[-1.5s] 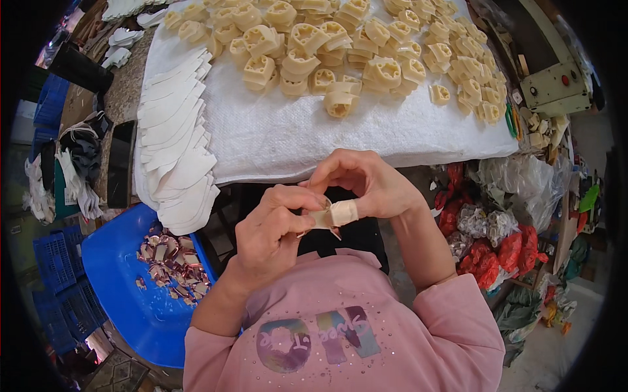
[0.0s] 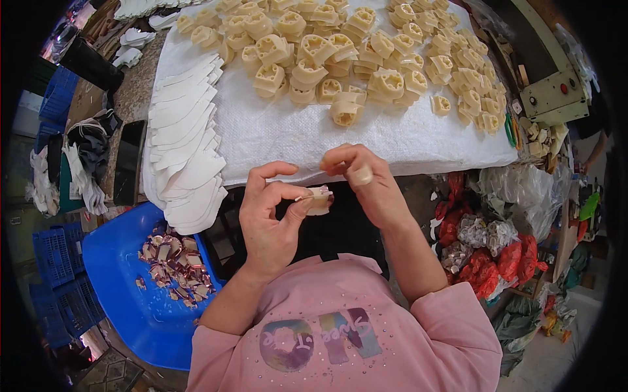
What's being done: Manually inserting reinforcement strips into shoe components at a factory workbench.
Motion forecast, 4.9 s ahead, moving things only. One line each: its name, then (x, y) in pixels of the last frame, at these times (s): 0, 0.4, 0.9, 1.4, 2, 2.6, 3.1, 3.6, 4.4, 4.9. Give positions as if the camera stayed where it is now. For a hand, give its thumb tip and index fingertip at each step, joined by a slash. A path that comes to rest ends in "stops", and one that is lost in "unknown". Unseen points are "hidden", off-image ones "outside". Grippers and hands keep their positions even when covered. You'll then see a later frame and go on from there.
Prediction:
cream plastic heel with metallic pink wrap: (316, 202) (325, 192) (318, 212) (313, 208) (303, 200) (294, 194) (296, 193) (306, 203) (309, 198) (304, 188)
left hand: (312, 200)/(305, 194) (304, 214)/(297, 161) (293, 215)/(310, 162) (296, 206)/(299, 171) (310, 207)/(299, 163) (233, 187)/(275, 142) (321, 232)/(274, 153) (313, 215)/(303, 175) (327, 194)/(303, 179) (320, 185)/(294, 170)
right hand: (340, 170)/(332, 164) (327, 204)/(331, 156) (321, 180)/(306, 184) (302, 212)/(289, 202) (316, 196)/(292, 181) (329, 190)/(294, 171) (301, 196)/(307, 187) (314, 173)/(314, 185) (323, 173)/(306, 173) (319, 171)/(304, 163)

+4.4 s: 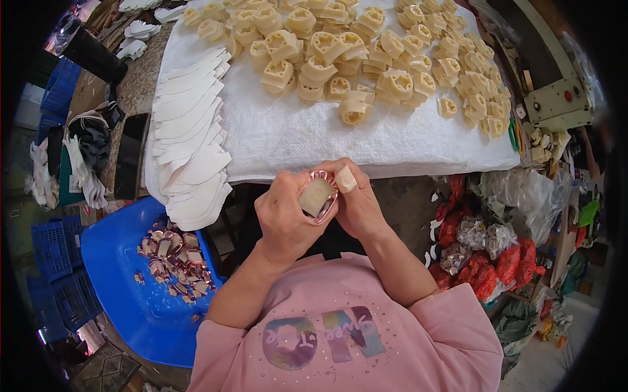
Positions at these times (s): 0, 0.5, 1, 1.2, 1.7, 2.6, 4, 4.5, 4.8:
cream plastic heel with metallic pink wrap: (317, 196) (311, 186) (342, 182) (337, 195) (332, 211) (146, 248) hidden hidden hidden
left hand: (335, 192)/(313, 177) (328, 184)/(303, 168) (323, 214)/(325, 192) (326, 214)/(315, 192) (320, 221)/(326, 218) (162, 252)/(158, 243) (205, 147)/(202, 135) (212, 151)/(210, 141) (211, 153)/(207, 142)
right hand: (332, 171)/(315, 171) (328, 169)/(312, 161) (357, 167)/(339, 166) (350, 168)/(335, 183) (331, 188)/(319, 206) (239, 157)/(232, 144) (198, 105)/(185, 104) (214, 104)/(200, 100) (210, 103)/(192, 103)

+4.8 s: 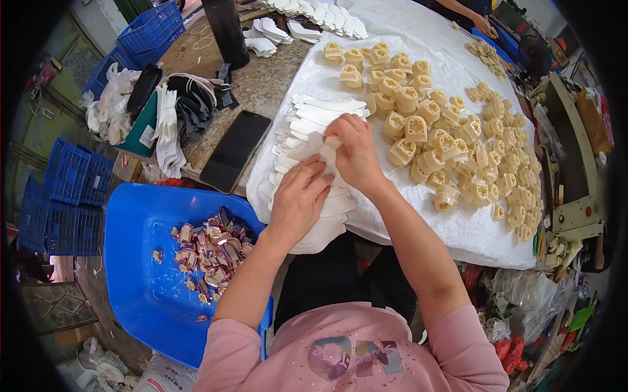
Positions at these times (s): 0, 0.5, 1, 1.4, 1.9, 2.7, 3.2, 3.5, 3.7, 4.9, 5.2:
cream plastic heel block: (444, 199) (444, 199) (444, 199) (444, 199) (444, 198) (444, 197) (406, 192) (406, 192) (409, 187) (427, 233) (406, 249)
cream plastic heel block: hidden hidden hidden hidden hidden hidden (409, 201) hidden hidden (423, 204) (423, 204)
curved white strip with metallic pink face: hidden hidden hidden (326, 129) (362, 87) (357, 209) (365, 199) (386, 206) (391, 206) (377, 218) (379, 229)
left hand: (326, 187)/(329, 178) (326, 187)/(330, 178) (323, 188)/(330, 180) (324, 187)/(331, 180) (322, 189)/(329, 180) (352, 207)/(370, 204) (355, 199)/(378, 195) (376, 202)/(400, 202) (382, 205)/(401, 202) (373, 218)/(387, 205) (375, 234)/(395, 223)
right hand: (342, 145)/(330, 137) (338, 138)/(326, 129) (355, 141)/(343, 133) (350, 138)/(338, 132) (375, 127)/(368, 114) (444, 210)/(455, 193) (401, 206)/(416, 201) (413, 210)/(409, 190) (418, 205)/(414, 185) (419, 241)/(438, 221) (407, 242)/(421, 241)

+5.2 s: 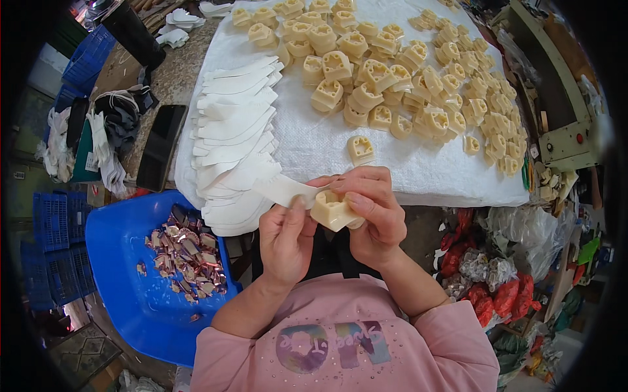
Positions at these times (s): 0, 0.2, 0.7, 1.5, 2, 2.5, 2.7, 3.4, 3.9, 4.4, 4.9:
cream plastic heel block: (334, 210) (334, 210) (330, 198) (335, 194) (341, 220) (314, 194) (322, 202) (338, 198) (343, 214) (346, 199) (344, 201)
curved white strip with metallic pink face: (296, 192) (297, 192) (303, 192) (318, 194) (330, 213) (326, 175) (340, 184) (339, 201) (346, 217) (341, 203) (338, 205)
left hand: (294, 199)/(321, 180) (295, 201)/(326, 185) (297, 200)/(314, 180) (314, 207)/(318, 189) (333, 205)/(323, 204) (301, 206)/(307, 204) (312, 211)/(312, 211) (323, 208)/(325, 204) (336, 220)/(334, 217) (340, 205)/(336, 196) (337, 214)/(341, 213)
right hand: (341, 200)/(347, 198) (339, 203)/(345, 198) (338, 200)/(343, 191) (347, 202)/(338, 194) (347, 222)/(333, 215) (328, 224)/(334, 201) (364, 198)/(362, 181) (355, 201)/(342, 189) (343, 201)/(336, 182) (349, 202)/(349, 190) (352, 209)/(342, 176)

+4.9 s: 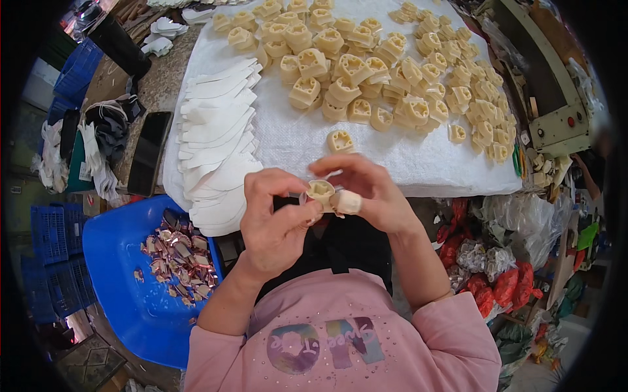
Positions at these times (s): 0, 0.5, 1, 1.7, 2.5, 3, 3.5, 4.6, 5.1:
cream plastic heel block: (320, 194) (317, 208) (336, 221) (316, 194) (314, 197) (321, 201) (318, 195) (161, 230) hidden
curved white strip with metallic pink face: (317, 199) (310, 196) (309, 192) (308, 187) (310, 209) (322, 213) (324, 205) (167, 231) hidden
left hand: (318, 208)/(320, 207) (314, 207)/(317, 169) (334, 217)/(322, 170) (285, 188)/(296, 147) (325, 209)/(310, 173) (333, 203)/(319, 179) (334, 195)/(311, 181) (173, 220)/(158, 218) (186, 211)/(170, 195)
right hand: (331, 202)/(321, 171) (321, 216)/(322, 187) (324, 208)/(317, 213) (332, 187)/(308, 173) (325, 169)/(321, 183) (332, 177)/(323, 184) (338, 173)/(314, 176) outside (270, 121)/(259, 104)

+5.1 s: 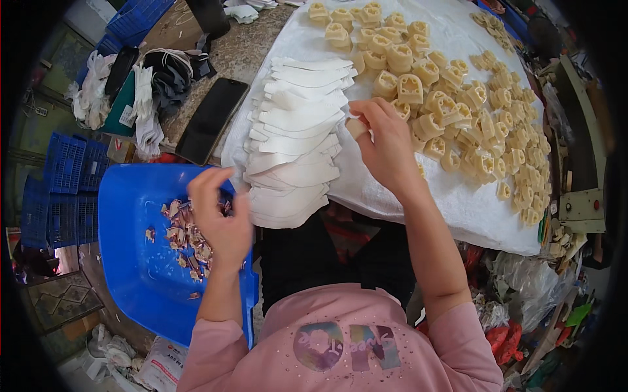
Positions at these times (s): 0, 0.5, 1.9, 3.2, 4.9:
cream plastic heel block: (420, 170) (420, 170) hidden hidden (394, 222)
curved white strip: hidden hidden (298, 202) (297, 171) (363, 202)
curved white strip: hidden hidden (328, 117) (307, 126) (307, 126)
left hand: (242, 192)/(231, 171) (334, 167)/(340, 139) (294, 217)/(312, 203) (284, 173)/(305, 155) (366, 210)/(385, 198)
right hand: (358, 130)/(352, 110) (337, 110)/(336, 96) (343, 125)/(335, 118) (393, 157)/(391, 134) (393, 220)/(413, 210)

